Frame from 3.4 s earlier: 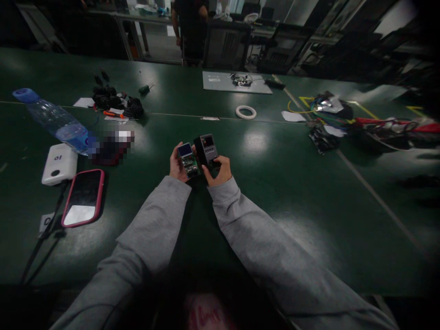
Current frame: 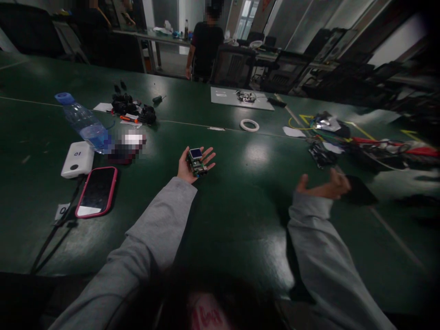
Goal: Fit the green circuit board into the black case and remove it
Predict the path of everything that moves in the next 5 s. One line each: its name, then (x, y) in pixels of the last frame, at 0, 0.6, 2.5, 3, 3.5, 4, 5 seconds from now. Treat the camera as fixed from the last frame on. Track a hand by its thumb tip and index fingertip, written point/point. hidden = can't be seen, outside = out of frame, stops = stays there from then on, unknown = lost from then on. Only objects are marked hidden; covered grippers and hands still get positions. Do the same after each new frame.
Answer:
green circuit board with small screen: (197, 161) (207, 160) hidden hidden hidden (216, 161) (217, 165)
black case: (357, 191) (357, 191) (357, 191) (287, 175) (244, 165) (215, 158) (217, 162)
left hand: (190, 147)/(204, 146) (189, 147)/(206, 149) (195, 145)/(210, 145) (194, 144)/(210, 144) (197, 146)/(210, 145) (215, 164)/(212, 156) (216, 170)/(211, 159)

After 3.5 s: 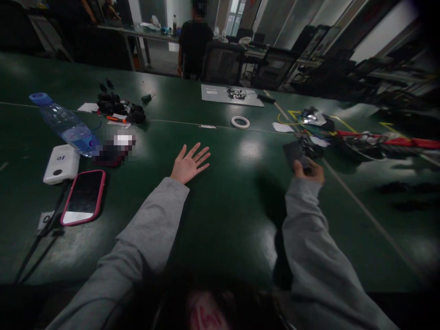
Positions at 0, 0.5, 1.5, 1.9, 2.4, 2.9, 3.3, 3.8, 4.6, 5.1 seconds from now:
black case: (233, 162) (205, 156) (208, 160) (208, 160) (209, 160) (210, 159) (211, 157) (211, 158) (207, 156) (208, 162)
left hand: (187, 145)/(200, 144) (206, 162)/(203, 154) (207, 168)/(202, 158) (207, 169)/(201, 158) (208, 168)/(201, 156) (208, 167)/(202, 156) (209, 167)/(202, 156) (209, 167)/(202, 156) (205, 166)/(198, 153) (199, 153)/(201, 156)

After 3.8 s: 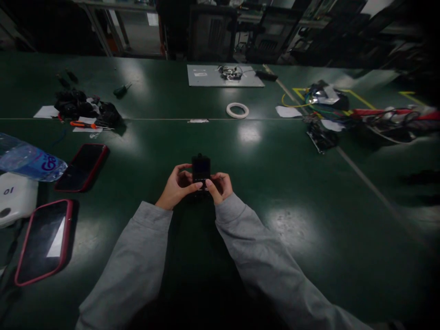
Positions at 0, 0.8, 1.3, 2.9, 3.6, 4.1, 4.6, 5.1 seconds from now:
green circuit board with small screen: (201, 174) (197, 171) hidden hidden hidden hidden (180, 178) (181, 181)
black case: (201, 171) (196, 180) (198, 189) (179, 198) (179, 206) (181, 204) (198, 202) (202, 186)
left hand: (200, 186)/(191, 168) (195, 184)/(186, 164) (184, 169)/(190, 169) (164, 163)/(193, 166) unknown
right hand: (208, 181)/(214, 179) (200, 186)/(209, 174) (197, 188)/(209, 173) (177, 203)/(188, 178) (179, 205)/(184, 183) (181, 206)/(184, 186) (201, 199)/(209, 179) (202, 184)/(207, 168)

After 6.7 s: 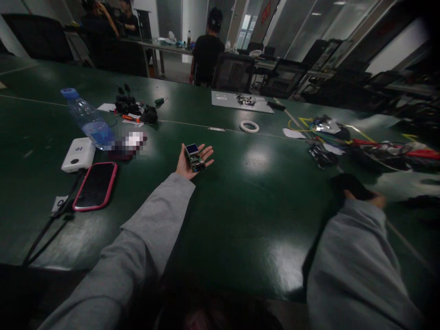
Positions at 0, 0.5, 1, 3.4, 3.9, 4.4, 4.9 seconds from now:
green circuit board with small screen: (195, 158) (196, 158) (197, 158) hidden hidden hidden (211, 159)
black case: hidden hidden (355, 193) (355, 193) (286, 176) (241, 164) (210, 156)
left hand: (184, 143)/(203, 144) (185, 143)/(205, 144) (186, 143)/(205, 145) (198, 144)/(215, 147) (199, 144)/(214, 147) (198, 144)/(213, 147) (214, 162)/(214, 159)

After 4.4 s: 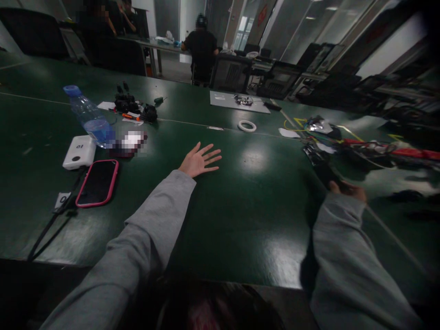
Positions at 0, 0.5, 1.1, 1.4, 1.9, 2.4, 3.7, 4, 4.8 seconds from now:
black case: (241, 161) (211, 154) (211, 155) (207, 157) (210, 162) stops
left hand: (200, 142)/(214, 145) (215, 160)/(215, 157) (212, 160)/(211, 155) (208, 162)/(206, 157) (208, 168)/(206, 162) stops

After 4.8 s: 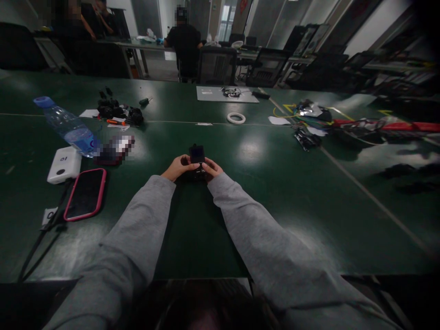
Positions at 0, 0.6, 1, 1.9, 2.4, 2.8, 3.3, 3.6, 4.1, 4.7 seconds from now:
green circuit board with small screen: (197, 160) (196, 159) (195, 159) hidden hidden (188, 162) stops
black case: (197, 159) (210, 156) (194, 161) (201, 163) (198, 165) (200, 162) (206, 158) (205, 159) (203, 159) (200, 159)
left hand: (198, 166)/(192, 162) (197, 156)/(194, 152) unknown
right hand: (203, 164)/(203, 159) (205, 163)/(216, 151) (198, 168)/(205, 155) (196, 172)/(205, 153) (195, 174)/(201, 159) (199, 171)/(206, 155) (206, 165)/(209, 151) (205, 168)/(207, 151) (202, 171)/(207, 153) (202, 173)/(202, 153)

